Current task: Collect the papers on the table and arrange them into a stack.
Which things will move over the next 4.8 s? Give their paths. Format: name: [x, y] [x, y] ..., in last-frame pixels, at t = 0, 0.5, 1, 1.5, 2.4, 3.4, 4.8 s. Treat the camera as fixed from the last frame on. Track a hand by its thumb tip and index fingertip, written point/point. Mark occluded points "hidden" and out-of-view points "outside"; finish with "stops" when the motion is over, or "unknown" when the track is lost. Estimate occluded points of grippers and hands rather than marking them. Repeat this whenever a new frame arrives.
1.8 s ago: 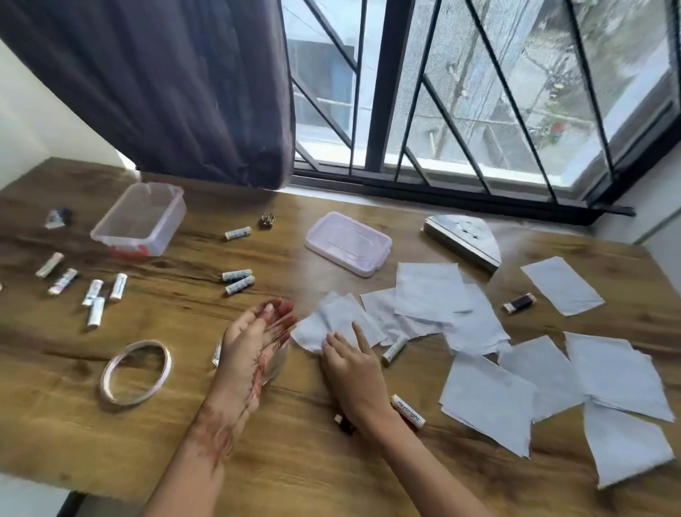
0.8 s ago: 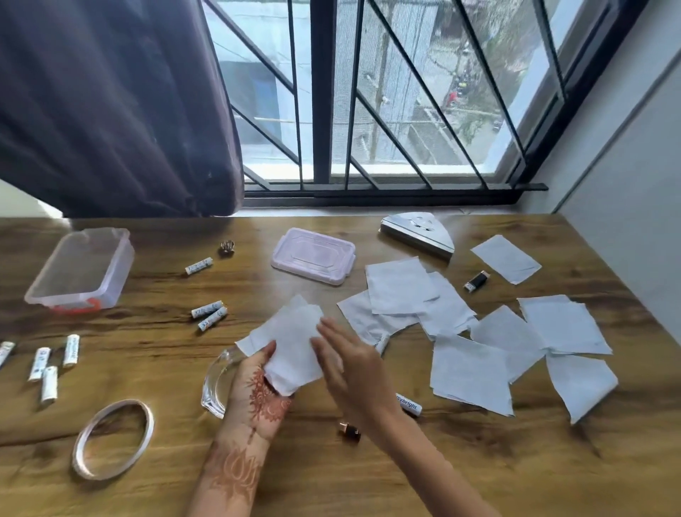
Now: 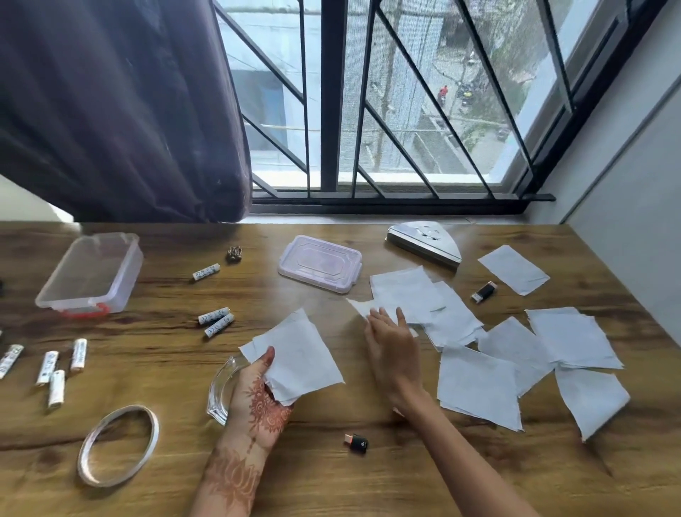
stack of white paper napkins: [295, 355] [322, 332] [311, 340] [308, 337] [317, 331] [318, 341] [341, 338]
white paper napkin: hidden hidden hidden hidden [404, 294] [361, 278] hidden
white paper napkin: [452, 319] [452, 319] [452, 319] [452, 319] [452, 319] [452, 319] [436, 302]
left hand: [279, 343]/[289, 336] [284, 324]/[323, 326] [296, 327]/[307, 319] [293, 325]/[304, 319] [296, 321]/[332, 316] [304, 332]/[321, 325] [329, 325]/[347, 318]
right hand: [368, 328]/[368, 320] [300, 349]/[294, 355] [383, 317]/[395, 286] [391, 301]/[390, 288] [301, 306]/[294, 322] [358, 291]/[357, 282] [421, 310]/[417, 316]

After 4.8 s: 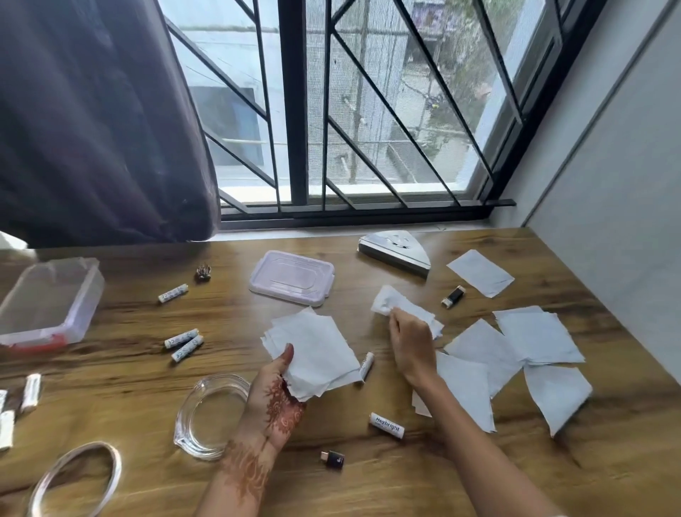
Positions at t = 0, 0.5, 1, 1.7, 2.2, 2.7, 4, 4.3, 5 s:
stack of white paper napkins: [312, 353] [314, 357] [317, 361] [338, 368] [347, 360] [357, 373] [436, 344] [428, 349] [447, 358]
white paper napkin: [557, 394] [557, 394] [557, 394] [557, 394] [557, 394] [557, 394] [557, 394] [557, 394] [546, 371]

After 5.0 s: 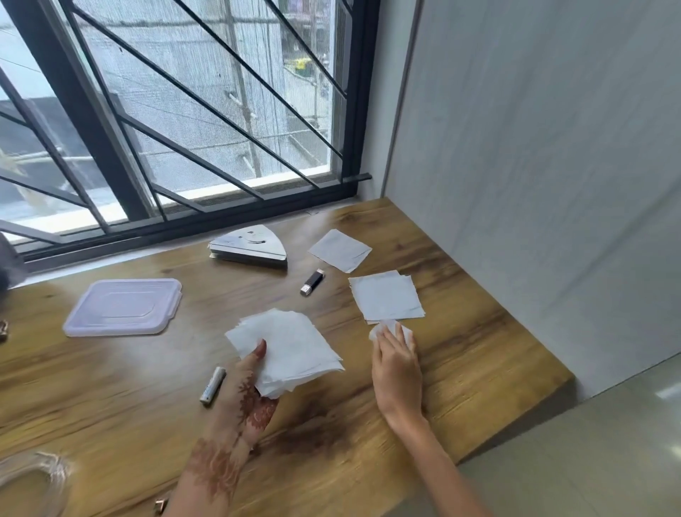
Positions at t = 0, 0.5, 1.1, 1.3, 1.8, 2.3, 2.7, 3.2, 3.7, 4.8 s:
stack of white paper napkins: [285, 350] [286, 343] [279, 350] [280, 346] [277, 346] [276, 339] [263, 330] [253, 316] [255, 328] [256, 347]
white paper napkin: [386, 296] [386, 296] [386, 296] [389, 295] [369, 295] hidden hidden hidden hidden hidden
left hand: [269, 340]/[284, 332] [269, 331]/[293, 337] [266, 336]/[283, 328] [282, 349]/[289, 333] [269, 342]/[280, 333] [251, 323]/[288, 326] [252, 324]/[271, 325] [235, 312]/[253, 304] [238, 325]/[260, 315] [254, 351]/[268, 337]
right hand: [374, 347]/[375, 331] [277, 384]/[267, 359] [354, 319]/[370, 286] [364, 314]/[369, 291] [363, 300]/[357, 313] [269, 379]/[266, 348] [316, 289]/[321, 263] [347, 274]/[346, 259] [348, 267]/[347, 262] [306, 344]/[292, 336]

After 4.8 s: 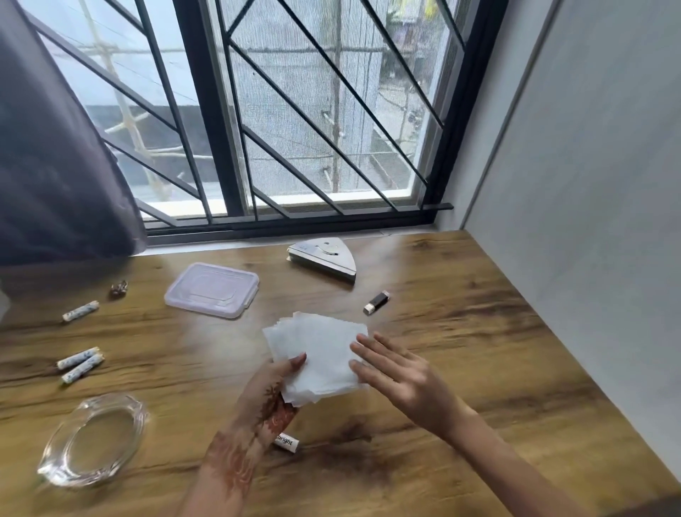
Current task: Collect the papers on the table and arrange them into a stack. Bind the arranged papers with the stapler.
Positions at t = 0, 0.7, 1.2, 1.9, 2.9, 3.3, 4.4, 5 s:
stack of white paper napkins: [318, 355] [265, 312] [262, 311] [262, 322] [336, 415] [353, 404] [435, 380] [435, 384]
steel napkin holder: [323, 258] [321, 255] [318, 256] [313, 262] [441, 403] [444, 408] [467, 393] [467, 393]
left hand: [316, 358]/[331, 348] [259, 307]/[269, 305] [251, 312]/[266, 306] [254, 323]/[264, 314] [330, 417]/[331, 391] [345, 407]/[351, 379] [436, 352]/[443, 338] unknown
right hand: [365, 365]/[353, 353] [346, 258]/[355, 280] [335, 269]/[347, 274] [320, 286]/[333, 278] [441, 448]/[467, 439] [443, 451]/[473, 421] unknown

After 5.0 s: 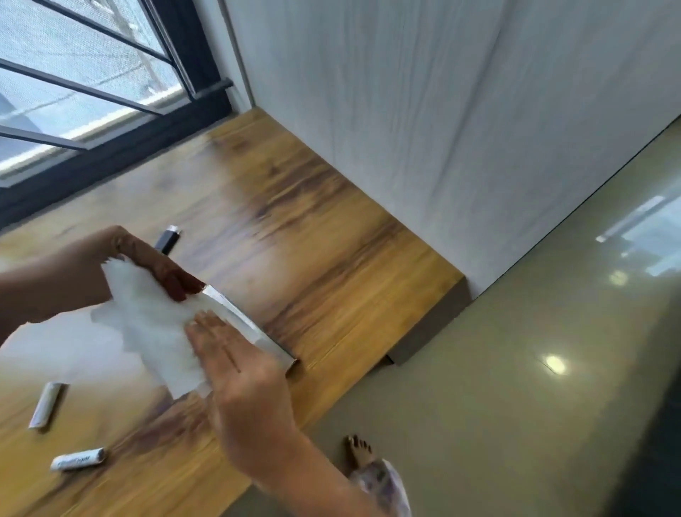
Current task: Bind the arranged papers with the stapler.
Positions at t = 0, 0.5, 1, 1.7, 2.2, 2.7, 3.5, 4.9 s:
stack of white paper napkins: [194, 320] [199, 321] [217, 323] [227, 331] [240, 327] [229, 306] [241, 106] [267, 102]
steel napkin holder: [250, 328] [250, 328] [250, 328] [250, 328] [235, 325] [222, 313] [237, 118] [266, 117]

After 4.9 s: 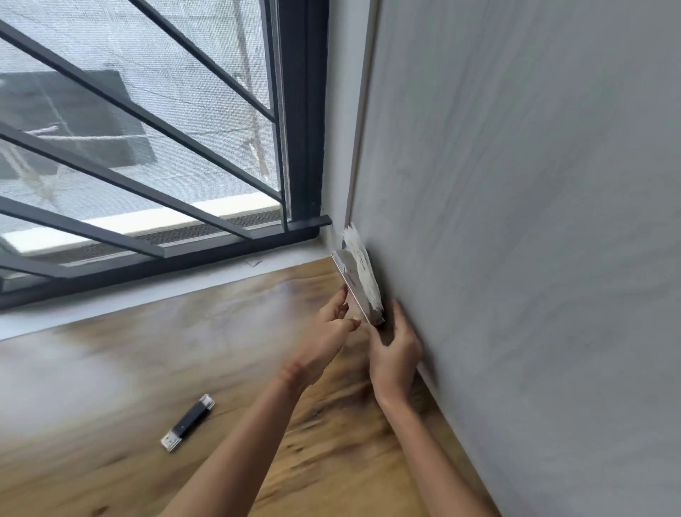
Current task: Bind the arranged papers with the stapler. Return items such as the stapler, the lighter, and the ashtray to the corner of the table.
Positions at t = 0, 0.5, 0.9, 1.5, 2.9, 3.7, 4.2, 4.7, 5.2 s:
black and silver USB stick: [188, 422] [188, 422] [188, 422] outside outside outside outside outside outside
left hand: [355, 326]/[357, 280] [213, 445]/[212, 384] outside outside unknown
right hand: [366, 322]/[392, 300] [228, 445]/[240, 399] [173, 445]/[159, 407] outside outside outside outside outside outside

